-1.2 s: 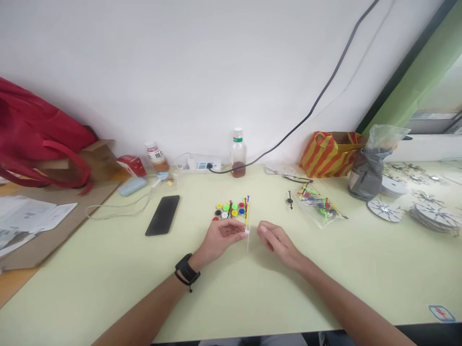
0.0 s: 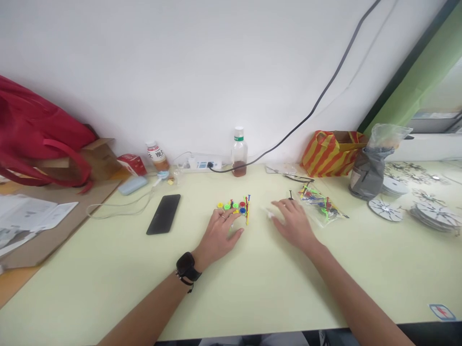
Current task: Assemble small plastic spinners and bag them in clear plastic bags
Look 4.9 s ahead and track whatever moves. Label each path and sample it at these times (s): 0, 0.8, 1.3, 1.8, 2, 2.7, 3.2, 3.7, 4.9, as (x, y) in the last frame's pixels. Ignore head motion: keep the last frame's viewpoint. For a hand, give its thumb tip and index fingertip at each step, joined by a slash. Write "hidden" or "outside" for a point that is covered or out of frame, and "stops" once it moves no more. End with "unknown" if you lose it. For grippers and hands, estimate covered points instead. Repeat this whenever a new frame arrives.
white plastic spinner: (271, 214) (275, 197) stops
yellow spinner disc: hidden (244, 233) (243, 231) (244, 232) (245, 233) (249, 225) (252, 229) (250, 229) (252, 239)
yellow spinner arrow: (246, 216) (251, 212) (252, 214) (253, 215) (254, 217) (257, 220) (257, 227) (256, 229) (251, 238)
left hand: (240, 230)/(242, 216) (245, 236)/(247, 233) (245, 234)/(246, 233) (246, 235)/(249, 232) (248, 237)/(251, 234) (255, 232)/(253, 222) (254, 234)/(256, 229) (252, 235)/(254, 227) (254, 241)/(257, 238)
right hand: (277, 217)/(273, 211) (258, 235)/(253, 225) (260, 234)/(254, 224) (260, 234)/(255, 225) (259, 233)/(255, 224) (264, 221)/(263, 217) (260, 228)/(256, 224) (260, 231)/(253, 227) (259, 239)/(257, 242)

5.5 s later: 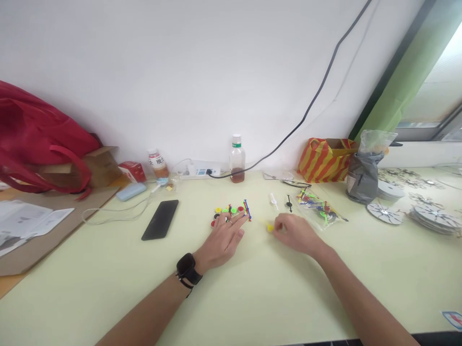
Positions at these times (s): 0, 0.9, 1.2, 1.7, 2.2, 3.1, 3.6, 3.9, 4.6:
yellow spinner disc: (271, 228) (281, 204) stops
yellow spinner arrow: (269, 227) (281, 204) stops
blue spinner disc: (245, 223) (248, 237) (249, 236) (245, 235) (248, 230) (248, 231) (248, 234) (247, 236) (261, 232)
blue spinner arrow: (247, 208) (250, 208) (267, 241) (270, 253) (252, 242) (248, 232) (248, 234) (247, 237) (259, 232)
left hand: (242, 233)/(251, 218) (252, 242)/(251, 238) (251, 241)/(250, 239) (250, 240)/(251, 234) (252, 247)/(257, 229) (250, 235)/(255, 228) (251, 238)/(251, 235) (251, 239)/(250, 240) (246, 238)/(251, 234)
right hand: (277, 231)/(279, 233) (257, 230)/(251, 222) (265, 225)/(261, 228) (272, 256)/(270, 255) (257, 233)/(252, 236) (257, 232)/(249, 227) (256, 236)/(252, 229) (254, 237)/(252, 230) (269, 229)/(267, 228)

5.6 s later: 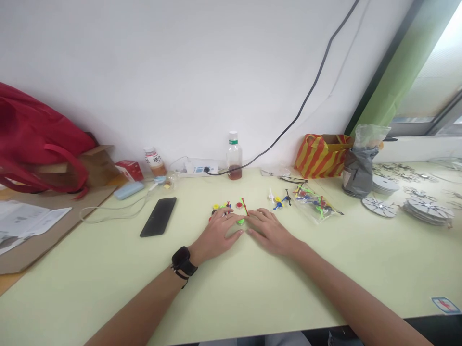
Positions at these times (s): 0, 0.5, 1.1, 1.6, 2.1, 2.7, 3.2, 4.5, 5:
green spinner disc: (241, 222) (240, 221) (240, 221) (242, 228) (242, 233) (244, 228) (243, 228) (277, 210) (278, 210)
green spinner arrow: (245, 207) (246, 210) (247, 214) (256, 225) (258, 223) (244, 224) (245, 227) (275, 210) (278, 209)
red spinner arrow: (245, 207) (253, 203) stops
left hand: (241, 231)/(246, 219) (233, 228)/(235, 209) (230, 222)/(232, 207) (236, 232)/(242, 229) (243, 237)/(245, 233) (250, 236)/(249, 227) (247, 232)/(248, 226) (244, 237)/(249, 231) (244, 237)/(249, 234)
right hand: (250, 231)/(244, 222) (258, 225)/(255, 213) (253, 231)/(247, 226) (259, 226)/(257, 231) (264, 226)/(265, 230) (253, 223)/(249, 226) (252, 229)/(248, 225) (288, 210)/(289, 211) (257, 224)/(257, 213)

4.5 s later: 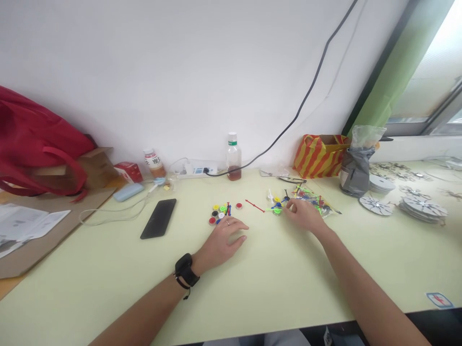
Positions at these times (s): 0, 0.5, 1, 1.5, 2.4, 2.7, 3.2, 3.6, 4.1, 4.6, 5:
red spinner arrow: (255, 206) (255, 206) (254, 247) (253, 241) (248, 218) (254, 214) (255, 209) (253, 211) (255, 212) (255, 209) (251, 208)
left hand: (245, 237)/(249, 232) (245, 237)/(250, 234) (246, 239)/(252, 238) (247, 240)/(248, 243) (246, 236)/(250, 215) (244, 236)/(248, 213) (247, 244)/(254, 240) (247, 244)/(253, 244) stops
right hand: (287, 210)/(289, 211) (257, 224)/(257, 213) (259, 233)/(251, 236) (263, 227)/(257, 229) (250, 230)/(244, 221) (253, 222)/(251, 219) (263, 214)/(258, 213) (264, 215)/(258, 215) (262, 217)/(254, 215) (263, 213)/(260, 214) (258, 217)/(247, 211)

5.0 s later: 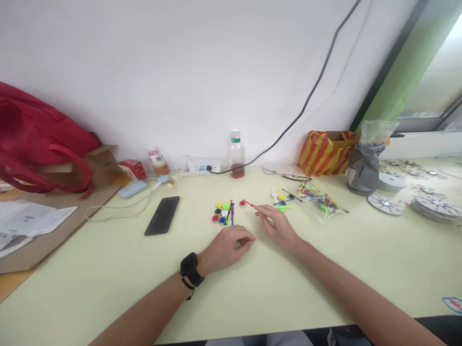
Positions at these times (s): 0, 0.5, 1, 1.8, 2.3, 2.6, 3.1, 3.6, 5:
white plastic spinner: (274, 193) (274, 193) (274, 193) (274, 193) (274, 193) (274, 193) (274, 193) (274, 193) (260, 222)
yellow spinner disc: (281, 197) (281, 197) (281, 197) (281, 197) (281, 197) (281, 197) (281, 197) (281, 197) (267, 219)
yellow spinner arrow: (281, 197) (281, 197) (281, 197) (281, 197) (281, 197) (281, 197) (281, 197) (281, 197) (267, 219)
blue spinner disc: (283, 203) (283, 203) (283, 203) (283, 203) (283, 203) (283, 203) (283, 203) (283, 203) (268, 229)
blue spinner arrow: (282, 203) (282, 203) (282, 203) (282, 203) (282, 203) (282, 203) (282, 203) (282, 203) (269, 229)
red spinner disc: (243, 203) (243, 203) (242, 212) (240, 227) (243, 218) (245, 221) (245, 223) (245, 228) hidden
red spinner arrow: (254, 207) (252, 209) (252, 215) (249, 229) (260, 219) (253, 223) (251, 223) (248, 227) (262, 226)
black plastic spinner: (292, 196) (292, 196) (292, 196) (292, 196) (292, 196) (292, 196) (292, 196) (292, 196) (281, 204)
left hand: (252, 243)/(256, 246) (251, 243)/(255, 248) (246, 231)/(248, 221) (245, 229)/(246, 228) (249, 229)/(247, 216) (252, 233)/(250, 218) (248, 228)/(250, 219) (249, 232)/(250, 230) (266, 232)/(268, 214)
right hand: (262, 216)/(250, 209) (262, 221)/(248, 214) (267, 222)/(255, 221) (256, 230)/(253, 234) (258, 221)/(262, 223) (255, 223)/(254, 226) (255, 222)/(257, 223) (254, 226)/(255, 227) (276, 210)/(270, 206)

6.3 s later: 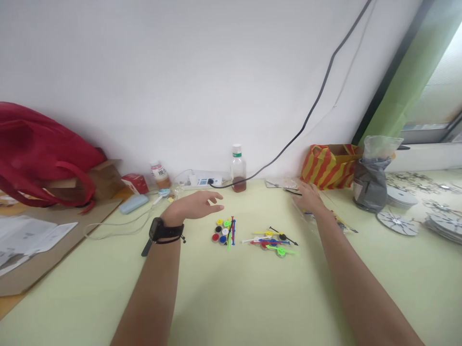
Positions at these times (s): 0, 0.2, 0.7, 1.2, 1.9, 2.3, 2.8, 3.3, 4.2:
empty clear plastic bag: (289, 185) (293, 183) (276, 197) (259, 195) (245, 192) (247, 197) (243, 191) (252, 190) (263, 204)
left hand: (225, 207)/(223, 200) (224, 205)/(223, 199) (258, 200)/(258, 184) (248, 203)/(244, 204) (239, 183)/(236, 182) (230, 185)/(226, 182) (232, 178)/(233, 185) (237, 184)/(241, 181) (232, 179)/(262, 194)
right hand: (293, 196)/(294, 191) (300, 188)/(300, 184) (288, 177)/(283, 165) (274, 184)/(271, 176) (258, 191)/(256, 188) (263, 200)/(257, 185) (262, 186)/(273, 183) (260, 186)/(264, 188) (276, 201)/(240, 208)

